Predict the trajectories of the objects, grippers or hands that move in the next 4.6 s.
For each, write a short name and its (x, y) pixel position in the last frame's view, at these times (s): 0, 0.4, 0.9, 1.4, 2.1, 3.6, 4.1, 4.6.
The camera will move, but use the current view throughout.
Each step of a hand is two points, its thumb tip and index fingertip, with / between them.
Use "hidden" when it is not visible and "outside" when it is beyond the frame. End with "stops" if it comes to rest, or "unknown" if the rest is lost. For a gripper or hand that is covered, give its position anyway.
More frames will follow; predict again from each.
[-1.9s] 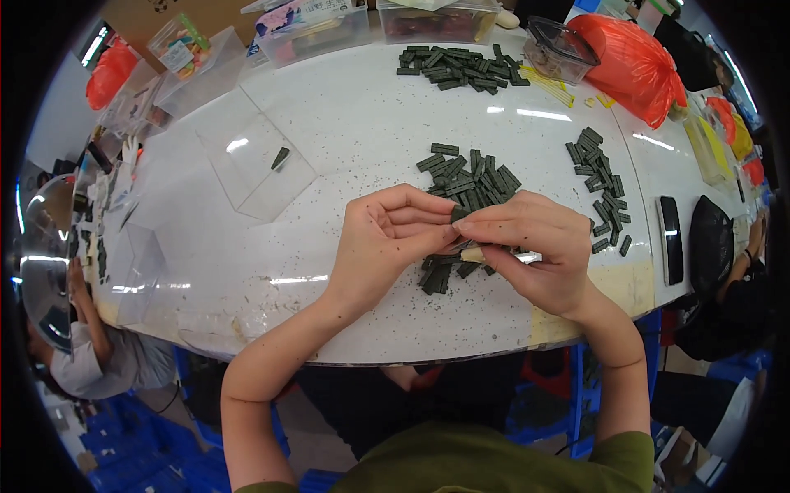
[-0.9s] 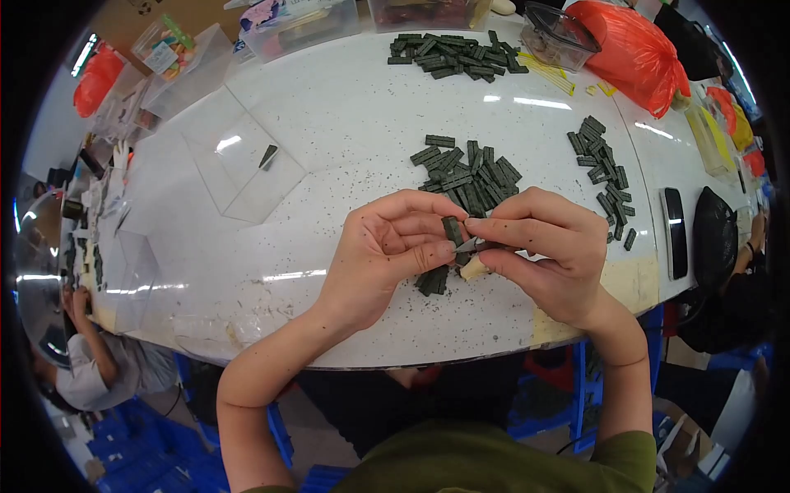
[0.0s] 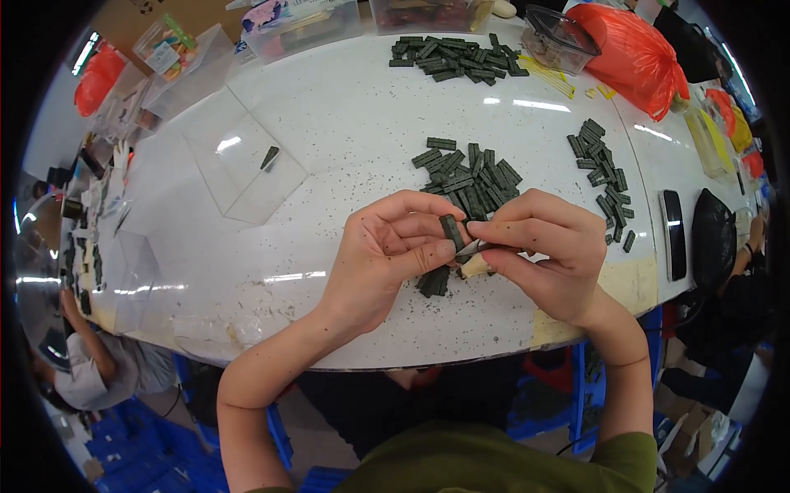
left hand: (449, 260)/(451, 212) (448, 262)/(448, 211) (448, 262)/(448, 212) (447, 250)/(449, 206) (446, 261)/(435, 232) stops
right hand: (483, 258)/(471, 236) (481, 256)/(473, 229) (480, 255)/(473, 228) (487, 247)/(479, 231) (501, 243)/(492, 219) (491, 258)/(474, 227) (491, 252)/(477, 224) unknown

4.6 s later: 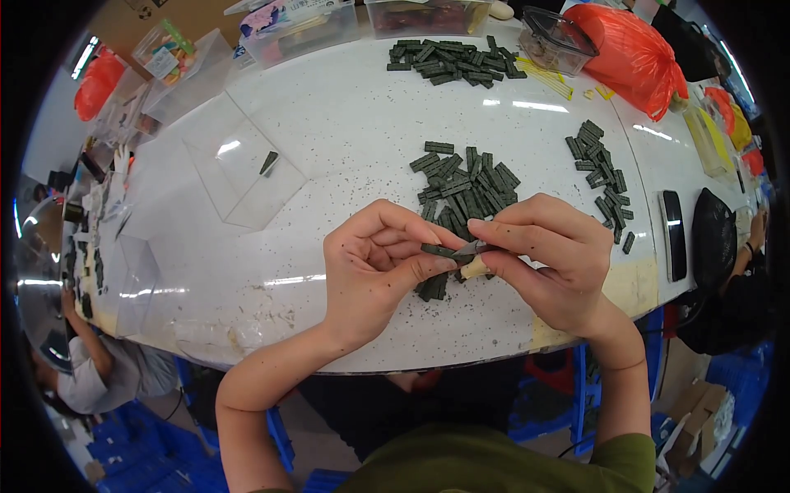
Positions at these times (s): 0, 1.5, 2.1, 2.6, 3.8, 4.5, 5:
small craft knife: hidden (498, 239) (503, 231) (496, 244) (485, 249) (479, 250) (478, 251)

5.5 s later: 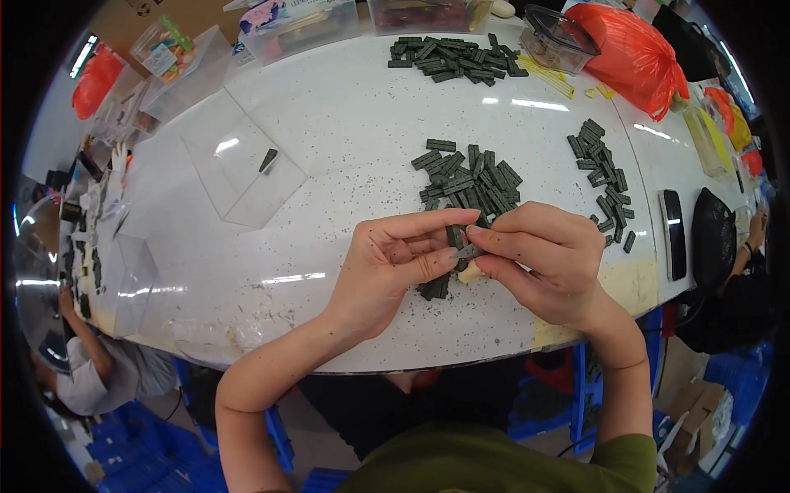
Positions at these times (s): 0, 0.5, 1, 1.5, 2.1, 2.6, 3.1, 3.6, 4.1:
small craft knife: (475, 251) (489, 245) (491, 243) (509, 223) (495, 243) (507, 230) (506, 228) (510, 228) (499, 228)
dark green plastic piece: (457, 244) (454, 238) (453, 238) (453, 239) (460, 240) (412, 212) (235, 169) (270, 199) (270, 199)
left hand: (451, 268)/(471, 213) (451, 259)/(464, 210) (450, 258)/(461, 210) (446, 261)/(446, 211) (452, 263)/(464, 206) (398, 221)/(403, 164) (234, 180)/(230, 151) (391, 194)/(417, 174) (390, 209)/(404, 188)
right hand: (479, 259)/(477, 240) (481, 259)/(474, 238) (484, 261)/(475, 236) (490, 250)/(483, 210) (485, 263)/(473, 233) (488, 251)/(479, 227) (488, 247)/(482, 218) (489, 243)/(487, 217) (485, 244)/(477, 222)

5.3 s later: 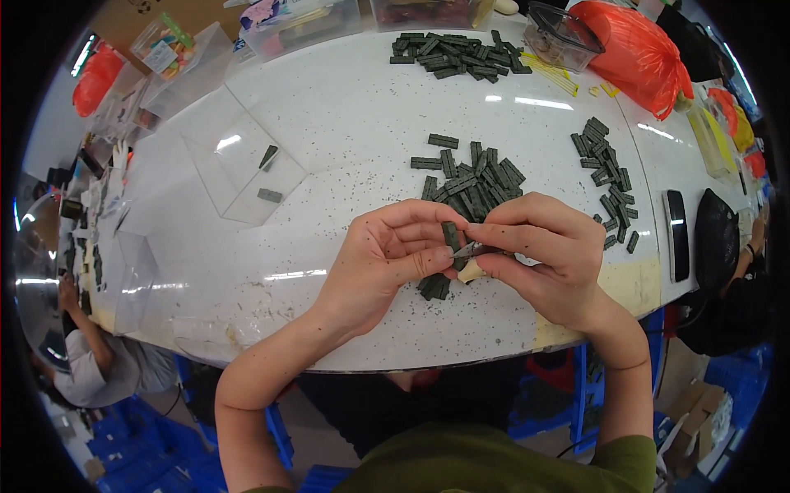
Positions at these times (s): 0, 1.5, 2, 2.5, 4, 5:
small craft knife: (483, 249) (480, 248) hidden hidden (496, 237) (511, 227)

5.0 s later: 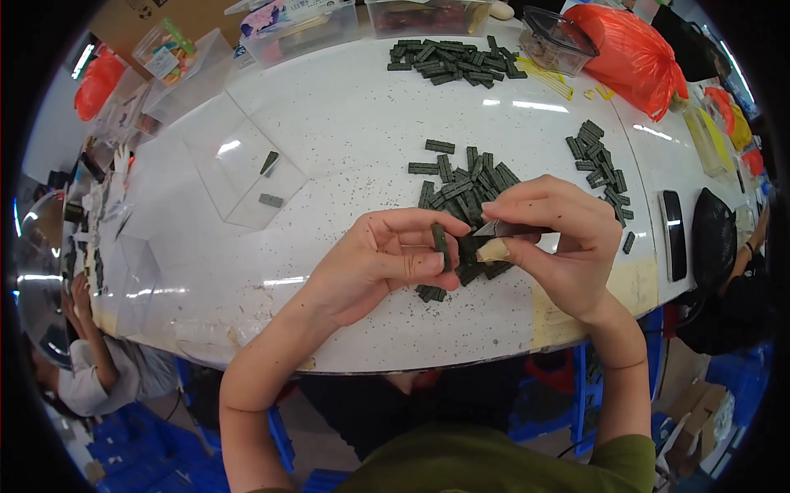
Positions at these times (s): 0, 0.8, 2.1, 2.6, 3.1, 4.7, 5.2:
small craft knife: (506, 229) hidden (504, 245) (513, 238) (495, 243) (478, 254) (467, 260)
dark green plastic piece: (441, 246) (449, 248) (446, 236) (223, 148) stops
dark green plastic piece: (423, 168) (423, 168) (423, 168) (423, 168) (394, 194) hidden (449, 245)
left hand: (447, 273)/(466, 225) (445, 271)/(446, 227) (436, 253)/(432, 221) (339, 182)/(363, 150) (377, 201)/(394, 165) unknown

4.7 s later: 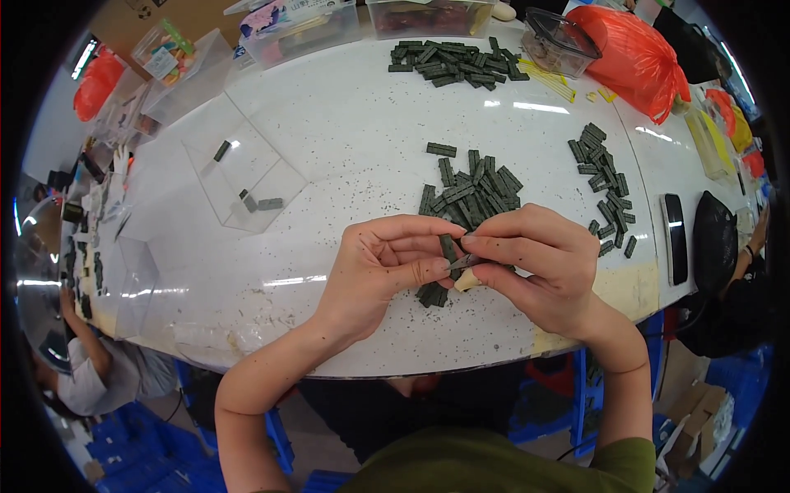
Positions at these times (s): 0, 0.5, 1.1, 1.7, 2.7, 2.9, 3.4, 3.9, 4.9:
small craft knife: (479, 260) (468, 266) (498, 240) (504, 248) (485, 246) (488, 248) (480, 259) (471, 266) (490, 253)
dark green plastic piece: hidden (450, 251) (448, 245) (453, 255) (455, 267) (452, 256) (456, 255) (452, 253) (451, 249)
right hand: (477, 270)/(475, 250) (480, 266)/(477, 252) (481, 271)/(477, 234) (489, 269)/(480, 243) (478, 270)/(471, 235) (480, 275)/(470, 238) (477, 273)/(470, 249) (481, 270)/(473, 253) (483, 273)/(473, 244)

